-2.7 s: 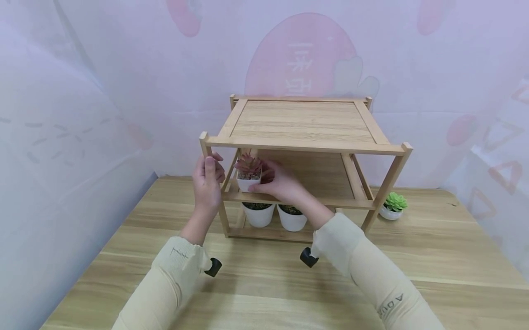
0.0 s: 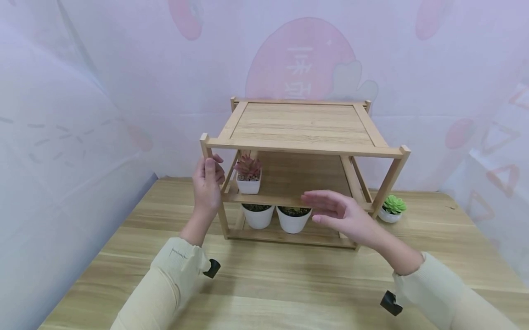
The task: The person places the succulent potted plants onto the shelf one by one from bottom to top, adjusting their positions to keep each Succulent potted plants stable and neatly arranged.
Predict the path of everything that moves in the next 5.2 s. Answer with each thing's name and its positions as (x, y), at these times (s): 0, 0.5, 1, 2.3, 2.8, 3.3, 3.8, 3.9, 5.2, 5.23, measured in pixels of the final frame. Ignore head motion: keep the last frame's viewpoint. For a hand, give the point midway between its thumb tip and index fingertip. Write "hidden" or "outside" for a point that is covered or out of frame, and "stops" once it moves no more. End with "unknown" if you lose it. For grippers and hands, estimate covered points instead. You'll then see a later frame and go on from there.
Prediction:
right hand: (301, 206) (315, 213) (331, 224) (375, 232) (385, 227) (393, 219) (398, 217) (398, 216) (396, 211) (396, 211)

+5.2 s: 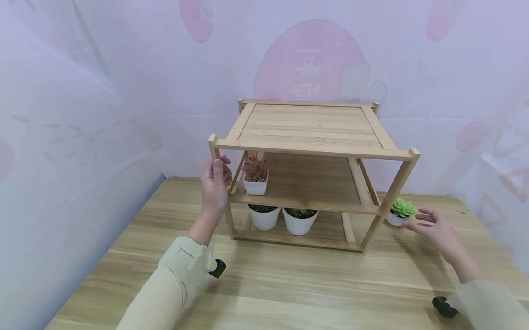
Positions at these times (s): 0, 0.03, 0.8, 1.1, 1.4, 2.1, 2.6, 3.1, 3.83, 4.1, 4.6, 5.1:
green succulent in round white pot: (401, 212) (401, 212) (401, 211) (401, 211) (401, 211) (405, 208) (408, 207) (406, 205) (407, 206) (409, 208) (411, 211) (419, 216)
right hand: (404, 214) (404, 214) (391, 215) (388, 216) (388, 216) (392, 212) (398, 211) (396, 208) (393, 210) (395, 211) (398, 214) (405, 220)

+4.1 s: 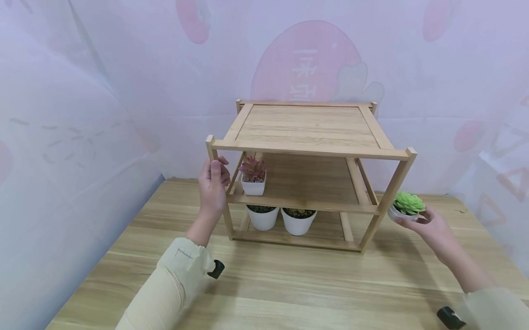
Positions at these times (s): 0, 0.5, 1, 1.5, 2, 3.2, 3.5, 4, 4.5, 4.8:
green succulent in round white pot: (407, 207) (409, 210) (417, 216) (415, 219) (411, 221) (394, 227) (392, 229) (386, 227) (368, 221) (358, 219)
right hand: (393, 210) (396, 214) (403, 219) (401, 223) (398, 225) (381, 229) (379, 230) (374, 227) (356, 222) (347, 219)

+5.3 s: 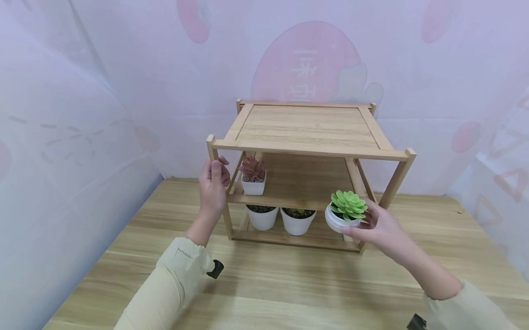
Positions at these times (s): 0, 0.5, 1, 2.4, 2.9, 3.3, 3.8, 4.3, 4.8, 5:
green succulent in round white pot: (345, 211) (333, 204) (319, 196) (298, 179) (292, 177) (288, 178) stops
right hand: (337, 212) (325, 207) (312, 199) (292, 182) (287, 181) stops

